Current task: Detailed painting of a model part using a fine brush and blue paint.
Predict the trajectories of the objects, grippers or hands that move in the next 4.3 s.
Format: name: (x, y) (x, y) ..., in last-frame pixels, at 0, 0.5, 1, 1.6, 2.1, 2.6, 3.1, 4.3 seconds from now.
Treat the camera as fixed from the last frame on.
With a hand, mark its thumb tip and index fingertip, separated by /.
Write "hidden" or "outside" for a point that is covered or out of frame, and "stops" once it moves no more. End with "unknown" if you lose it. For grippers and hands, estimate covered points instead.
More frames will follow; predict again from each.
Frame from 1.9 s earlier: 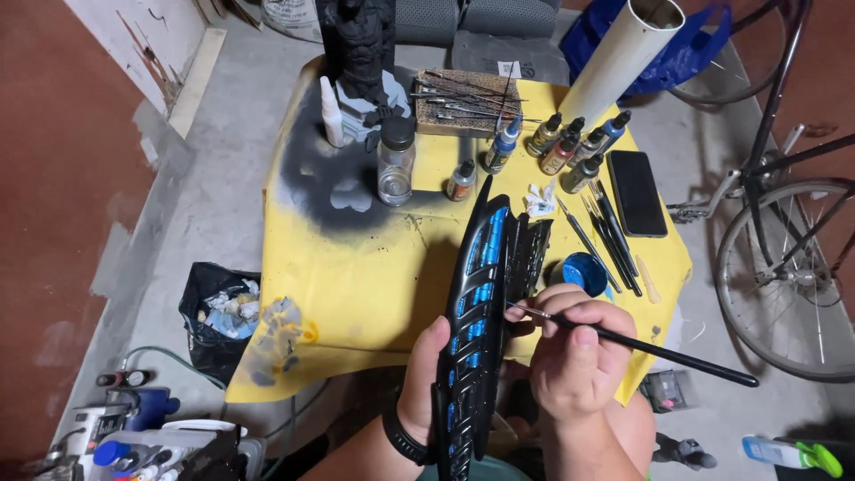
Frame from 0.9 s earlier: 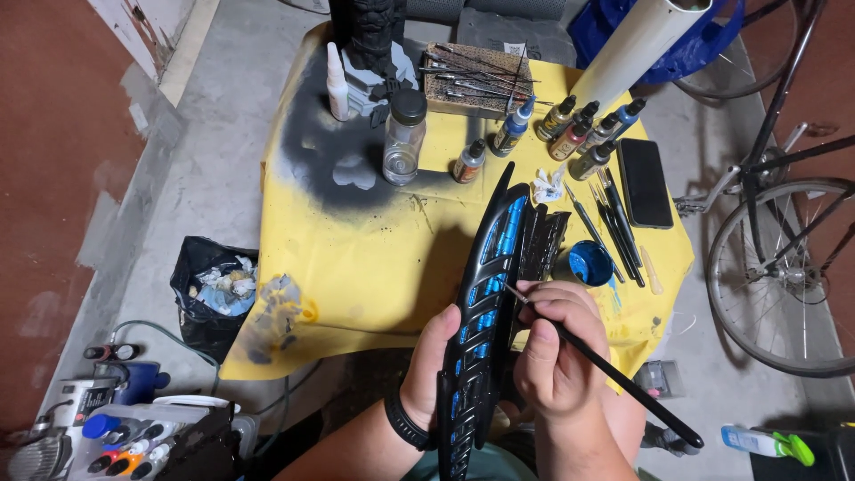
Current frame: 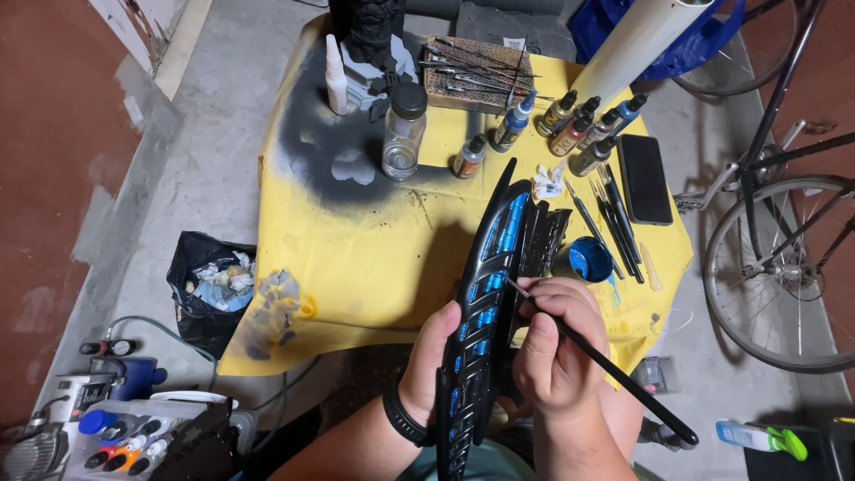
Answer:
black model part with blue details: (484, 317) (483, 317) (487, 317) (487, 317) (485, 319) (497, 328) (500, 331) (501, 336)
fine paintbrush with black handle: (601, 359) (606, 360) (617, 357) (615, 356) (642, 342) (665, 349) (653, 357) (657, 342)
left hand: (455, 303)/(520, 306) (455, 301)/(521, 301) (457, 302)/(517, 301) (457, 302)/(520, 302) (456, 303)/(525, 308) (464, 314)/(531, 324) (467, 317)/(531, 330) (472, 319)/(545, 324)
right hand: (544, 317)/(538, 303) (548, 317)/(541, 304) (557, 317)/(548, 305) (550, 320)/(543, 308) (581, 317)/(567, 309) (588, 326)/(576, 318) (578, 333)/(568, 319) (580, 326)/(568, 318)

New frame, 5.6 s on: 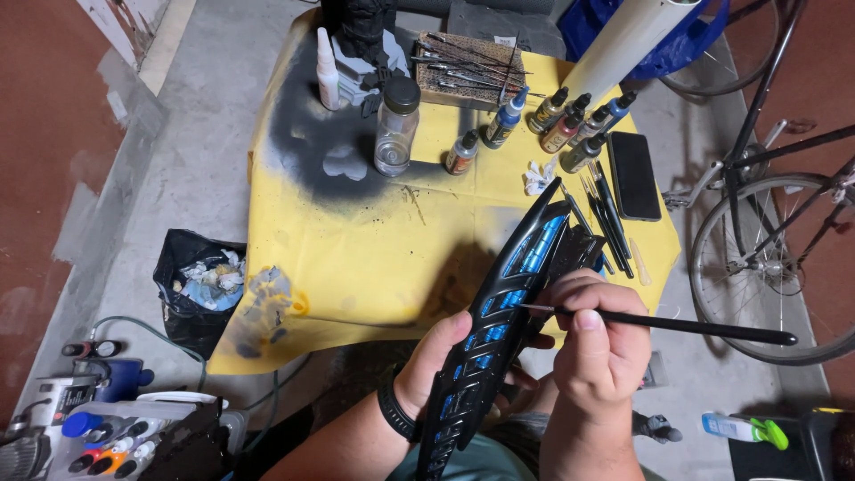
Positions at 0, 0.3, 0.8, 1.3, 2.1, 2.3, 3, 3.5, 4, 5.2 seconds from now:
black model part with blue details: (496, 330) (496, 332) (495, 332) (495, 331) (496, 330) (495, 330) (492, 327) (465, 300) (447, 282) (468, 306)
fine paintbrush with black handle: (657, 322) (661, 328) (648, 327) (646, 324) (646, 319) (644, 317) (662, 323) (734, 317) (643, 274) (706, 316)
left hand: (470, 314)/(538, 316) (469, 318)/(536, 317) (469, 317)/(534, 321) (467, 316)/(531, 326) (468, 315)/(532, 316) (467, 313)/(533, 318) (460, 312)/(539, 316) (411, 273)/(496, 267) (397, 278)/(478, 269) (427, 300)/(499, 294)
right hand: (585, 312)/(571, 305) (591, 319)/(576, 313) (576, 319)/(562, 313) (575, 316)/(560, 311) (578, 314)/(564, 308) (575, 311)/(560, 306) (597, 314)/(583, 307) (698, 304)/(687, 295) (620, 266)/(618, 264) (662, 300)/(676, 291)

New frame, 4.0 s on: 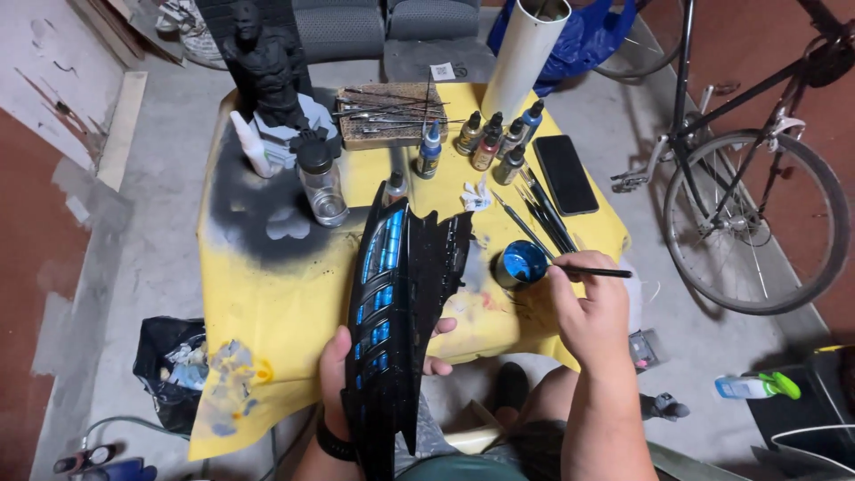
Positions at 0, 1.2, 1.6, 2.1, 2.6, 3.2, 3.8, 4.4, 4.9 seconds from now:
black model part with blue details: (395, 321) (412, 341) (440, 365) (451, 365) stops
fine paintbrush with black handle: (577, 271) (624, 303) (612, 316) stops
left hand: (343, 329)/(425, 300) (369, 345)/(442, 322) (397, 373)/(474, 339) (412, 382)/(484, 342) (412, 385)/(486, 350) (413, 386)/(484, 345) (418, 383)/(485, 345) stops
right hand: (555, 267)/(554, 266) (585, 297)/(593, 286) (587, 319)/(567, 311) (572, 325)/(559, 318) (566, 327)/(551, 320) (559, 325)/(548, 320) (568, 327)/(554, 320) stops

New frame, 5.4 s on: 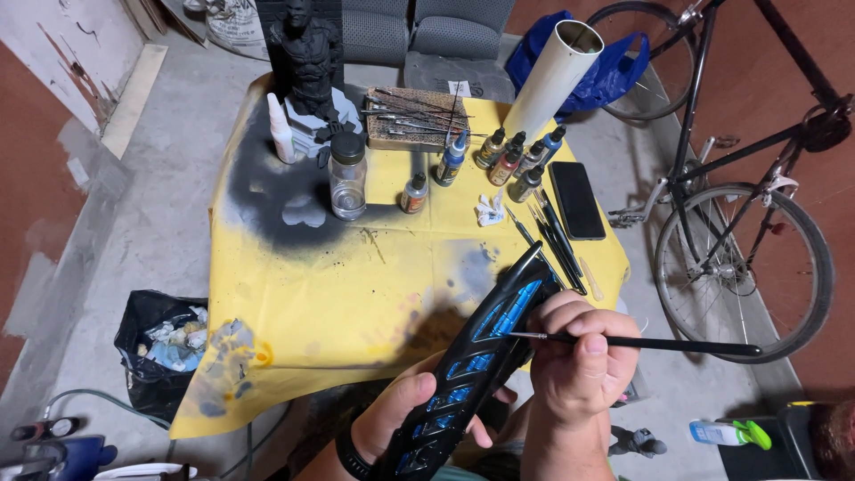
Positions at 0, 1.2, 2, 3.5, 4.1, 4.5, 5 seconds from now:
black model part with blue details: (470, 367) (470, 367) (470, 366) (400, 346) (429, 372) (436, 376) (437, 377)
fine paintbrush with black handle: (635, 342) (631, 346) (634, 339) (577, 278) (601, 301) (592, 314) (586, 319)
left hand: (435, 379)/(499, 355) (434, 380)/(501, 353) (437, 379)/(501, 351) (352, 338)/(426, 337) (403, 355)/(467, 359) (403, 363)/(477, 373) (406, 363)/(479, 372)
right hand: (593, 339)/(577, 333) (587, 338)/(573, 334) (594, 329)/(581, 325) (560, 274)/(556, 276) (584, 306)/(571, 300) (563, 314)/(552, 311) (548, 318)/(540, 316)

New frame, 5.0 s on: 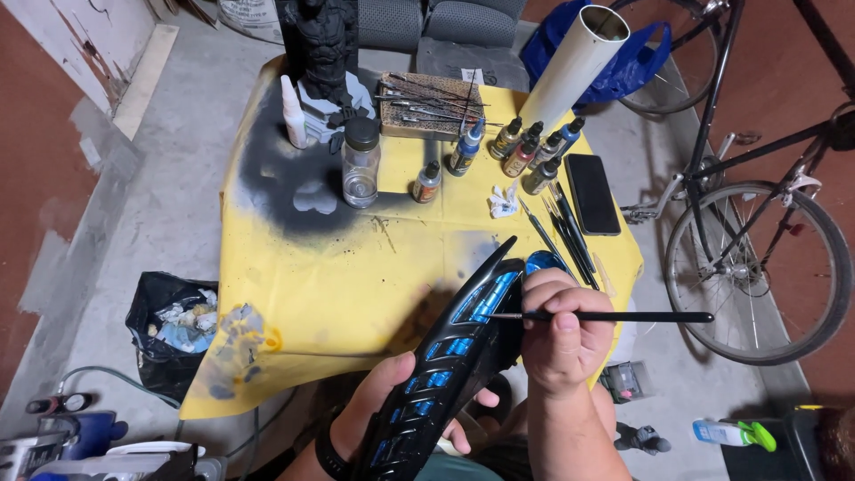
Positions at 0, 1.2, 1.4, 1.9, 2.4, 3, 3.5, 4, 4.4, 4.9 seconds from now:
fine paintbrush with black handle: (600, 317) (600, 315) (598, 314) (599, 310) (603, 307) (609, 303) (616, 304) (598, 308) (602, 305) (608, 302)
right hand: (561, 314)/(552, 312) (565, 312)/(554, 310) (559, 311)/(550, 308) (566, 305)/(555, 303) (573, 300)/(560, 300) (578, 294)/(567, 295) (588, 293)/(576, 296) (566, 302)/(556, 302) (571, 297)/(560, 297) (578, 292)/(567, 294)

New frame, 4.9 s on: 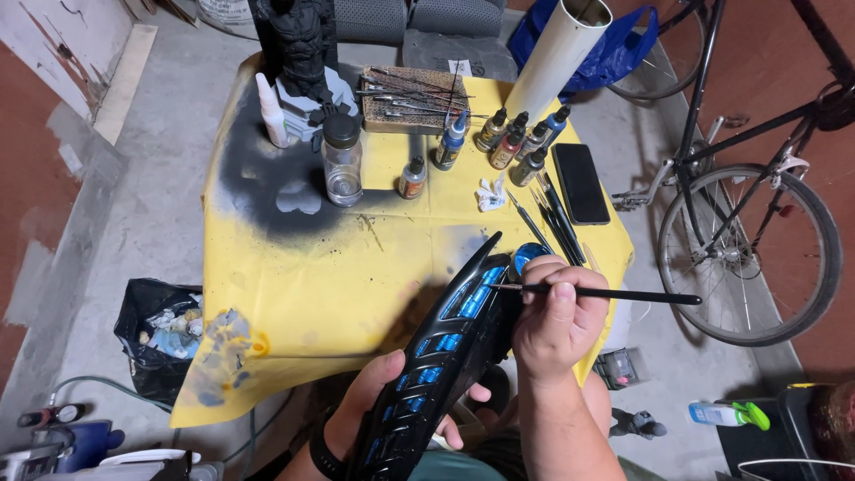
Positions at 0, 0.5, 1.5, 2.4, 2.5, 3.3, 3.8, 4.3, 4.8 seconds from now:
black model part with blue details: (432, 365) (432, 365) (410, 348) (394, 345) (395, 343) (416, 327) (420, 327) stops
fine paintbrush with black handle: (594, 293) (600, 290) (691, 318) (566, 265) (586, 269) (554, 272) (571, 312) (563, 312) (555, 312)
left hand: (402, 352)/(476, 361) (402, 351)/(476, 358) (366, 334)/(453, 336) (343, 345)/(421, 334) (344, 343)/(423, 337) (366, 319)/(457, 306) (365, 331)/(446, 332) (375, 335)/(445, 339) (372, 335)/(447, 336)
right hand: (564, 284)/(554, 286) (570, 280)/(560, 282) (661, 296)/(656, 293) (553, 262)/(552, 258) (569, 266)/(563, 264) (526, 258)/(527, 248) (532, 284)/(529, 276) (518, 277)/(518, 270) (511, 275)/(510, 269)

